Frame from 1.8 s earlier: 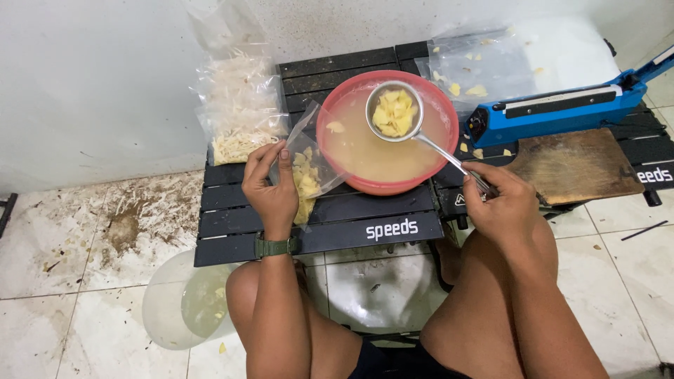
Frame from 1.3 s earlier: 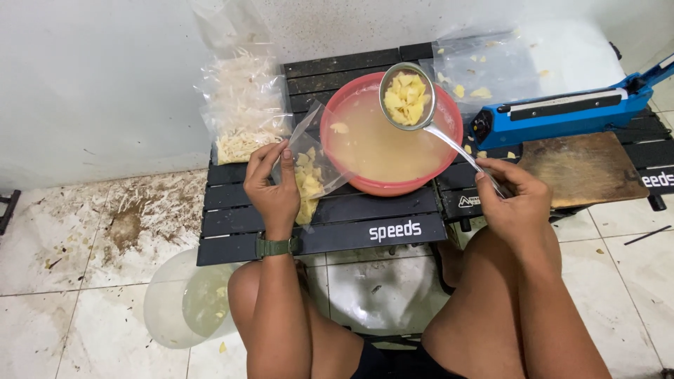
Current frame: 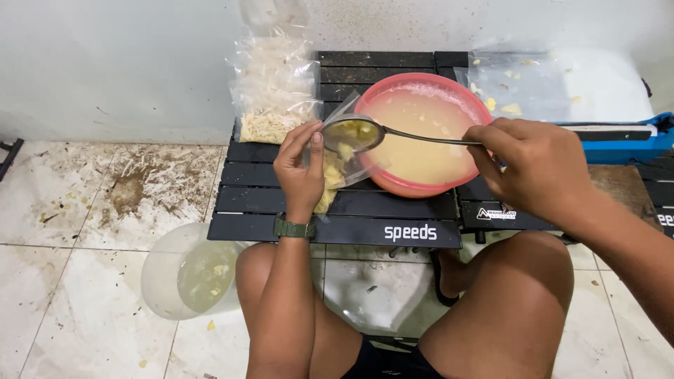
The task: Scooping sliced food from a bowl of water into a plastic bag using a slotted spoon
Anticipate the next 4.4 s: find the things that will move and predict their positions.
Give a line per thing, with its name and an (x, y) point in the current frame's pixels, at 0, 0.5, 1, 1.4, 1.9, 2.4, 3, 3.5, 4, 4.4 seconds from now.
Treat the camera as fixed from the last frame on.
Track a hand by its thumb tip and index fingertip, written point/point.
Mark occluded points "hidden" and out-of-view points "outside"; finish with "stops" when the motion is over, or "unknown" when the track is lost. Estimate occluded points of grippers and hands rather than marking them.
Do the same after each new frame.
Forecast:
metal strainer spoon: (383, 131) (376, 129) (381, 124) (376, 136) (379, 139) (390, 137) (469, 122) (454, 136) (473, 144) (473, 144)
clear plastic bag of yellow slices: (337, 164) (338, 165) (340, 162) (340, 160) (341, 160) (340, 160) (341, 147) (330, 133) (358, 166) (395, 138)
left hand: (319, 136)/(323, 125) (327, 139)/(326, 124) (331, 138)/(329, 125) (317, 136)/(321, 123) (316, 136)/(321, 122) (319, 138)/(321, 122) (393, 186)/(374, 178) (318, 158)/(321, 159) (295, 147)/(292, 151) (372, 205)/(330, 146)
right hand: (474, 145)/(468, 136) (463, 134)/(452, 140) (470, 124)/(460, 128) (451, 140)/(453, 146) (451, 143)/(455, 151) (464, 148)/(466, 154) (530, 157)/(525, 142) (485, 157)/(503, 135) (361, 243)/(390, 150) (387, 188)/(403, 156)

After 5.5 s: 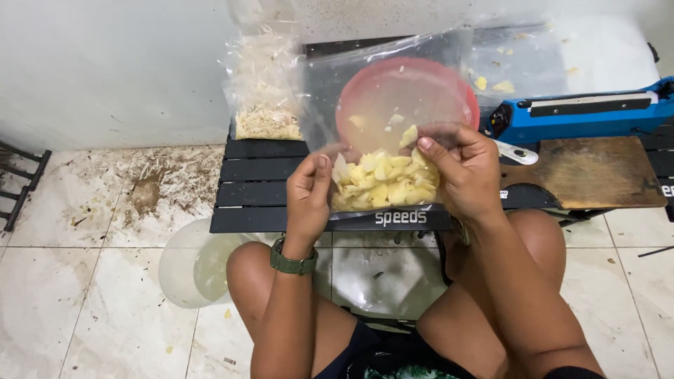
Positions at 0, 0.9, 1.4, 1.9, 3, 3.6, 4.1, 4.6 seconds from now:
clear plastic bag of yellow slices: (385, 137) (371, 172) (359, 168) (331, 171) (334, 166) (325, 162) (330, 163) (325, 159)
left hand: (319, 158)/(337, 155) (347, 175)/(341, 162) (321, 155)/(315, 149) (305, 116)/(284, 92) (332, 152)/(328, 138) (317, 144)/(313, 138) (312, 142)/(314, 132) (311, 148)/(306, 144)
right hand: (418, 141)/(420, 131) (389, 156)/(391, 147) (405, 152)/(408, 144) (376, 170)/(376, 166) (332, 160)/(334, 141) (369, 148)/(378, 113) (370, 166)/(367, 166) (373, 121)/(369, 122)

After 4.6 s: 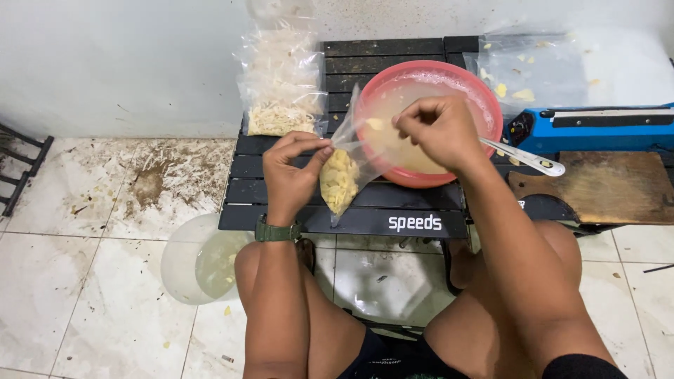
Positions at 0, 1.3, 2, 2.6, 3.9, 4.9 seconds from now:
metal strainer spoon: (484, 141) (479, 104) (460, 127) (457, 124) (451, 129) (451, 126)
clear plastic bag of yellow slices: (348, 160) (362, 160) stops
right hand: (399, 123)/(395, 124) (550, 123)/(536, 125) (521, 137)/(522, 130) (512, 137)/(516, 127) (516, 146)/(519, 133) (513, 150)/(514, 138)

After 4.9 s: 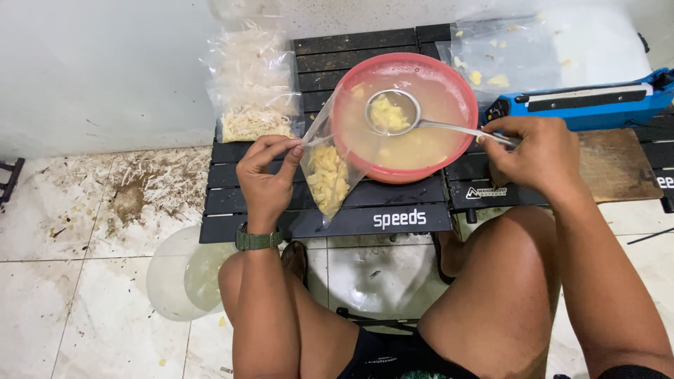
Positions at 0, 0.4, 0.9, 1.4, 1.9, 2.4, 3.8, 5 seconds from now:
metal strainer spoon: (421, 122) (424, 125) (430, 123) (429, 123) (429, 124) (438, 123) (435, 124) (446, 117)
left hand: (301, 146)/(301, 142) (302, 146)/(301, 142) (302, 146)/(301, 141) (305, 146)/(305, 139) (308, 142)/(308, 138) (312, 140)/(311, 137) (314, 139)/(313, 136) (319, 139)/(316, 136)
right hand: (487, 139)/(487, 128) (490, 139)/(492, 128) (499, 138)/(500, 127) (498, 139)/(502, 128) (494, 157)/(495, 146) (499, 161)/(498, 150) (497, 158)/(497, 150) (502, 159)/(508, 152)

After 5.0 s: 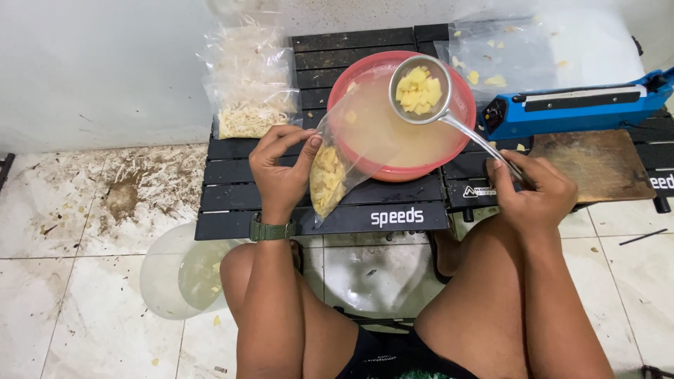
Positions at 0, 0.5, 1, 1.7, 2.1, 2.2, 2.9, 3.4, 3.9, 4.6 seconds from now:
metal strainer spoon: (444, 116) (442, 121) (440, 122) (442, 124) (440, 126) (438, 124) (444, 125) (419, 126) (376, 130) (360, 136)
clear plastic bag of yellow slices: (338, 160) (339, 160) (340, 159) (340, 160) (340, 161) (340, 160) (340, 161) (330, 166) (326, 171) (330, 173)
right hand: (500, 158)/(505, 151) (497, 163)/(498, 157) (495, 163)/(497, 155) (497, 162)/(501, 156) (496, 164)/(498, 157) (493, 165)/(494, 157) (498, 166)/(500, 159) (513, 150)/(510, 138) (467, 126)/(465, 120) (454, 115)/(444, 122)

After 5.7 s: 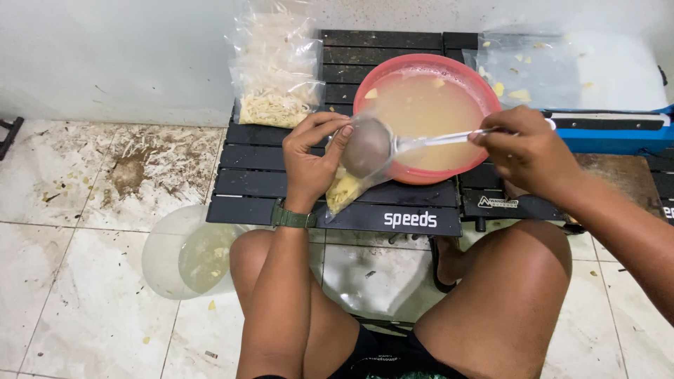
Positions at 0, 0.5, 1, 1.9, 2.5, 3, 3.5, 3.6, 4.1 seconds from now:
metal strainer spoon: (400, 144) (401, 138) (430, 129) (493, 84) (408, 112) (379, 121) (355, 130) (353, 133) (340, 100)
clear plastic bag of yellow slices: (356, 168) (356, 167) (356, 163) (369, 137) (333, 143) (324, 140) (320, 138) (321, 137) (306, 143)
left hand: (349, 126)/(352, 121) (350, 126)/(351, 122) (349, 127)/(351, 123) (386, 164)/(385, 166) (348, 180)/(341, 184) (350, 179)/(347, 180) (348, 175)/(348, 176) (350, 177)/(351, 179) (290, 166)/(288, 169)
right hand: (486, 141)/(473, 139) (484, 138)/(473, 139) (532, 143)/(507, 133) (567, 139)/(568, 125) (528, 117)/(516, 120) (484, 97)/(469, 97) (439, 105)/(434, 105) (435, 101)/(423, 108) (442, 73)/(432, 74)

